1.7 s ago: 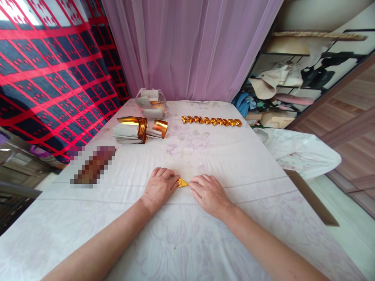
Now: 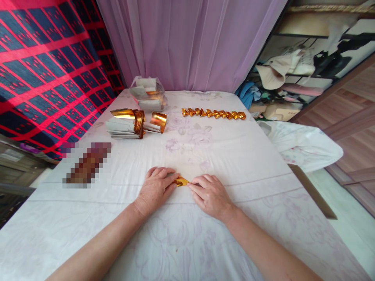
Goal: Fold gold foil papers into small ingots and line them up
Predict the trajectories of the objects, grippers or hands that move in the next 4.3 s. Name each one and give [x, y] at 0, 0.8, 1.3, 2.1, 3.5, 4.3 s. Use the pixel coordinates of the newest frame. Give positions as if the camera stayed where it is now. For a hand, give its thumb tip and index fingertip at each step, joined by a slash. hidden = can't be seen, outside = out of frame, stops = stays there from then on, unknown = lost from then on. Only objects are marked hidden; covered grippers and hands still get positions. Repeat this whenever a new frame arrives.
gold foil paper ingot: [182, 182] [180, 181] [180, 178] [180, 174] [183, 156] [183, 159]
left hand: [174, 183]/[180, 176] [172, 187]/[172, 185] [171, 183]/[172, 182] [173, 176]/[169, 179] [174, 158]/[176, 157] [175, 158]/[174, 161]
right hand: [193, 190]/[187, 187] [192, 186]/[187, 186] [191, 184]/[186, 181] [187, 177]/[184, 175] [190, 157]/[185, 156] [192, 158]/[190, 163]

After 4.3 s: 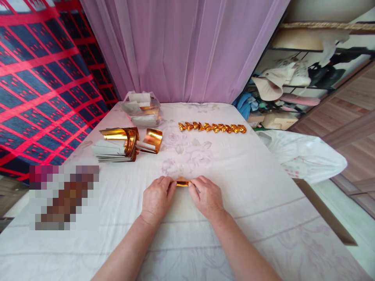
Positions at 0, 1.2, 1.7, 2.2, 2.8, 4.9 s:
left hand: [173, 183]/[172, 186] [174, 184]/[173, 190] [174, 184]/[174, 189] [175, 183]/[175, 190] [175, 182]/[174, 188] [161, 173]/[164, 174]

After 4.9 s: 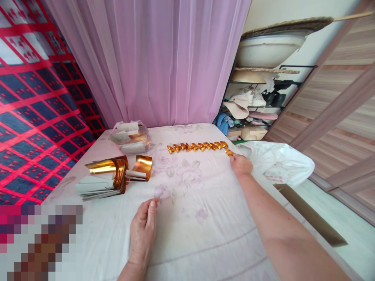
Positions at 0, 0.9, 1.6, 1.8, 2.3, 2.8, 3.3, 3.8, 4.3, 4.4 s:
gold foil sheet with white back: [141, 168] [141, 168] [141, 168] [141, 168] [141, 168] [139, 171] [142, 170] [169, 200] stops
left hand: [154, 203]/[157, 203] [155, 203]/[157, 203] [153, 202]/[157, 203] [151, 201]/[156, 201] [111, 208]/[123, 206] [110, 206]/[118, 204] [111, 206]/[117, 204] [128, 212]/[132, 205] [155, 229]/[154, 211] [151, 226]/[152, 209]

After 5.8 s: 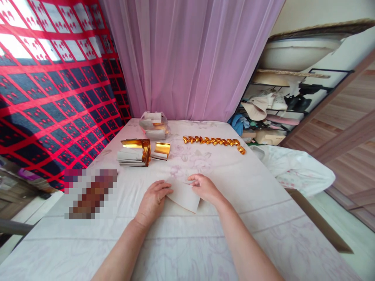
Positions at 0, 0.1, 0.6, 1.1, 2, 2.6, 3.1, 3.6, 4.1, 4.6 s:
left hand: [163, 192]/[172, 191] [164, 195]/[173, 191] [175, 201]/[175, 189] [171, 199]/[178, 194] [172, 197]/[181, 185] [191, 216]/[193, 204] [191, 216]/[193, 205] [191, 214]/[193, 207] [190, 213]/[193, 208] [176, 196]/[171, 186]
right hand: [194, 189]/[187, 181] [197, 191]/[189, 185] [198, 193]/[189, 193] [200, 202]/[187, 199] [196, 198]/[196, 203] [196, 198]/[194, 190] [196, 193]/[195, 187] [196, 195]/[192, 191] [195, 195]/[192, 193] [192, 193]/[189, 191]

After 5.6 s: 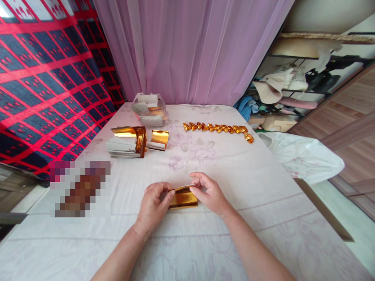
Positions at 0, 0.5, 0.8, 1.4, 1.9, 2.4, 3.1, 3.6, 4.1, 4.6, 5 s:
left hand: [172, 191]/[172, 194] [172, 191]/[172, 193] [171, 191]/[171, 194] [171, 192]/[171, 194] [172, 191]/[172, 194] [171, 190]/[172, 192] [173, 190]/[174, 192] [176, 199]/[175, 192] [176, 200]/[175, 191] [177, 203]/[175, 192] [177, 205]/[176, 192]
right hand: [193, 189]/[190, 178] [192, 190]/[190, 190] [192, 190]/[189, 188] [193, 189]/[189, 192] [193, 190]/[189, 191] [194, 189]/[189, 191] [194, 190]/[188, 191] [190, 196]/[188, 191] [188, 196]/[188, 190] [186, 198]/[188, 191] [187, 202]/[187, 193]

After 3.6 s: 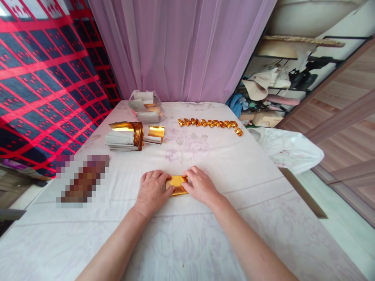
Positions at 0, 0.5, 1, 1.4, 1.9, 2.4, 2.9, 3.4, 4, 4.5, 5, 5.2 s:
right hand: [184, 183]/[183, 179] [183, 183]/[183, 179] [181, 185]/[182, 179] [181, 188]/[182, 180] [182, 190]/[181, 179] [182, 190]/[181, 179] [182, 190]/[181, 180] [183, 191]/[182, 184] [181, 192]/[183, 185] [184, 193]/[184, 185] [192, 193]/[185, 185] [192, 193]/[185, 185]

